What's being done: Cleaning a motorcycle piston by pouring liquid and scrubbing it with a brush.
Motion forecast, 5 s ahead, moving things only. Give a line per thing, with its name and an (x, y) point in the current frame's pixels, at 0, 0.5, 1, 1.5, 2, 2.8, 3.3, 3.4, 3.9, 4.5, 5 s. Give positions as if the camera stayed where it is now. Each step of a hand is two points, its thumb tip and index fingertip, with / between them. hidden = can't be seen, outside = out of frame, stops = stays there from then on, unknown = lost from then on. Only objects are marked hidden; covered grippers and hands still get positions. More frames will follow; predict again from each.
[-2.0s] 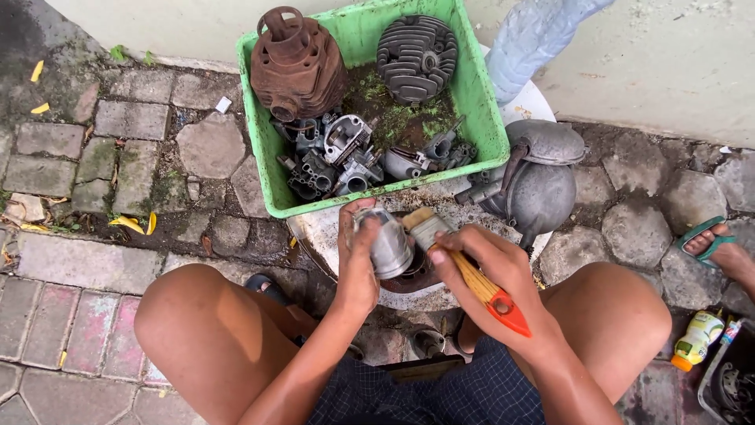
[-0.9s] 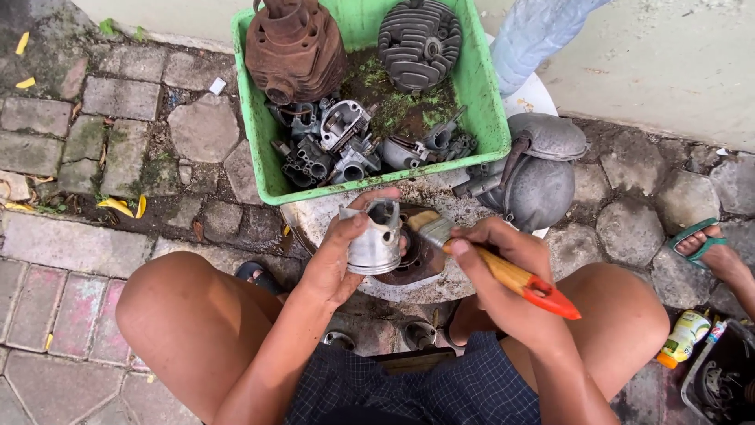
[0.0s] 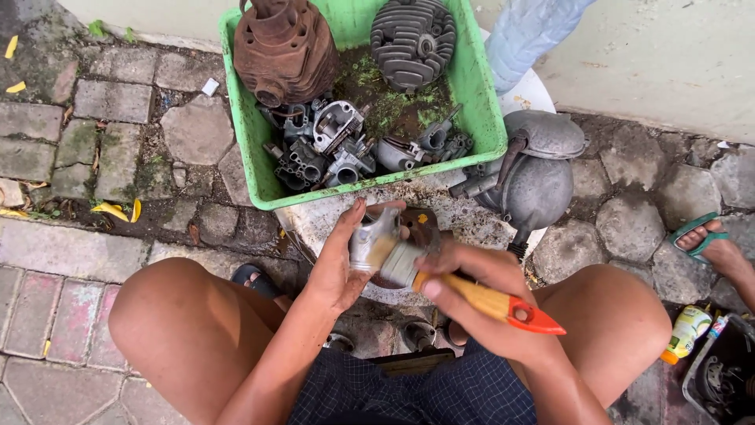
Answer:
silver motorcycle piston: (373, 240) (373, 243) (382, 246) (383, 242) (377, 236) (389, 235) (388, 237) (383, 235) (370, 236) (366, 238) (360, 251)
wooden paintbrush with orange-tipped handle: (465, 290) (444, 292) (447, 275) (461, 274) (463, 291) (461, 303) (460, 317) (467, 283) (473, 292) (472, 284) (479, 281)
left hand: (358, 204)/(401, 208) (360, 207)/(383, 220) (365, 211)/(392, 219) (362, 211)/(378, 210) (346, 192)/(410, 214) (372, 221)/(393, 237) (364, 223)/(403, 214) (360, 208)/(389, 215) (342, 208)/(377, 207) (337, 200)/(376, 208) (302, 196)/(365, 214)
right hand: (424, 291)/(431, 289) (410, 290)/(416, 282) (413, 268)/(420, 260) (424, 272)/(426, 259) (424, 291)/(426, 284) (421, 301)/(428, 292) (419, 321)/(414, 308) (432, 283)/(440, 276) (432, 294)/(438, 287) (430, 276)/(440, 277) (434, 265)/(442, 275)

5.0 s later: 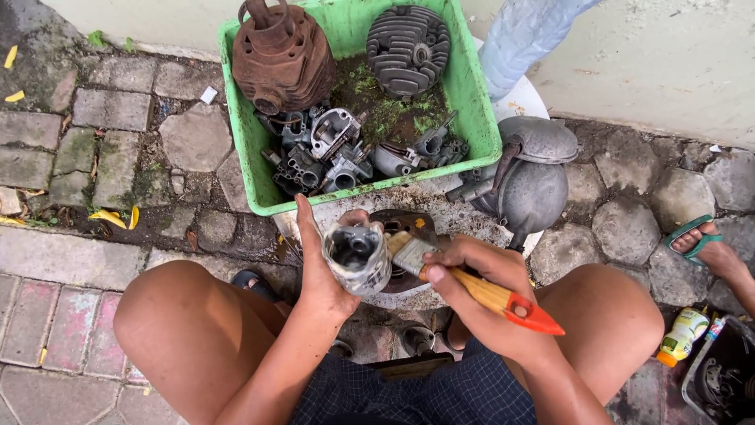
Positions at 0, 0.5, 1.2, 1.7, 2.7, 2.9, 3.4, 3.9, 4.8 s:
silver motorcycle piston: (357, 256) (350, 245) (368, 240) (373, 242) (374, 244) (371, 241) (367, 238) (361, 238) (359, 244)
wooden paintbrush with orange-tipped handle: (474, 284) (457, 283) (460, 292) (470, 284) (467, 288) (464, 294) (453, 300) (470, 281) (468, 291)
left hand: (300, 202)/(361, 220) (310, 200)/(361, 212) (370, 221)/(379, 220) (366, 218)/(389, 211) (370, 219)/(386, 221) (362, 219)/(374, 222) (347, 213)/(378, 211) (338, 209)/(365, 206) (316, 201)/(367, 215)
right hand: (430, 269)/(438, 279) (416, 269)/(422, 278) (416, 285)/(428, 293) (432, 267)/(433, 269) (424, 274)/(437, 289) (421, 279)/(437, 298) (410, 293)/(416, 304) (430, 260)/(443, 280) (427, 279)/(438, 293)

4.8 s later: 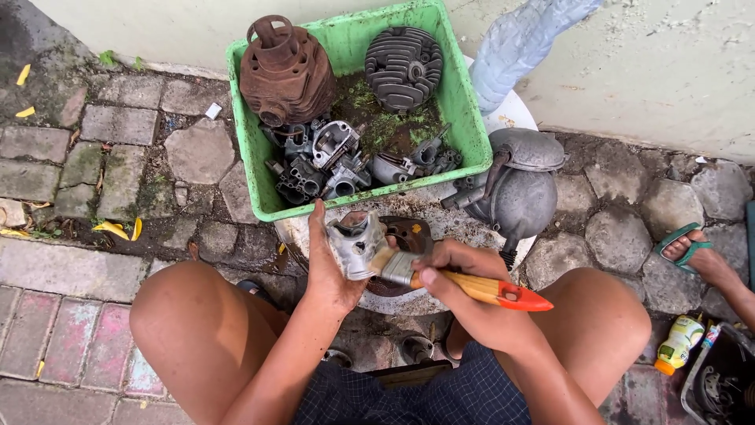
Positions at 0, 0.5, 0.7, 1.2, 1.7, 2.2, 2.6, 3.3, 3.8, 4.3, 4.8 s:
silver motorcycle piston: (359, 246) (362, 234) (363, 232) (363, 237) (367, 236) (377, 239) (382, 246) stops
wooden paintbrush with orange-tipped handle: (461, 283) (449, 279) (453, 280) (466, 275) (461, 275) (473, 270) (472, 262) (447, 284) (450, 288) (479, 267) (481, 265)
left hand: (318, 205)/(366, 219) (362, 215)/(370, 213) (368, 221)/(372, 220) (329, 220)/(355, 205) (328, 220)/(362, 213) (349, 208)/(393, 203) (383, 220)/(397, 211) (356, 212)/(395, 219) (356, 214)/(395, 217) (350, 213)/(385, 211) (359, 214)/(397, 215)
right hand: (423, 273)/(433, 287) (411, 266)/(423, 280) (414, 265)/(425, 277) (426, 263)/(434, 275) (423, 257)/(425, 271) (433, 260)/(439, 276) (442, 240)/(452, 259) (410, 279)/(418, 279) (412, 284)/(418, 279) (443, 252)/(444, 267) (453, 250)/(450, 260)

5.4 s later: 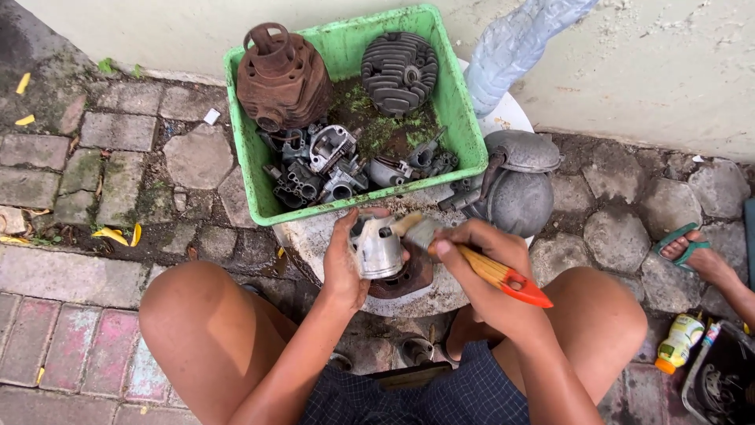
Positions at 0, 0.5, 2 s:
right hand: (439, 242)/(443, 258) (447, 245)/(449, 251) (448, 252)/(464, 267)

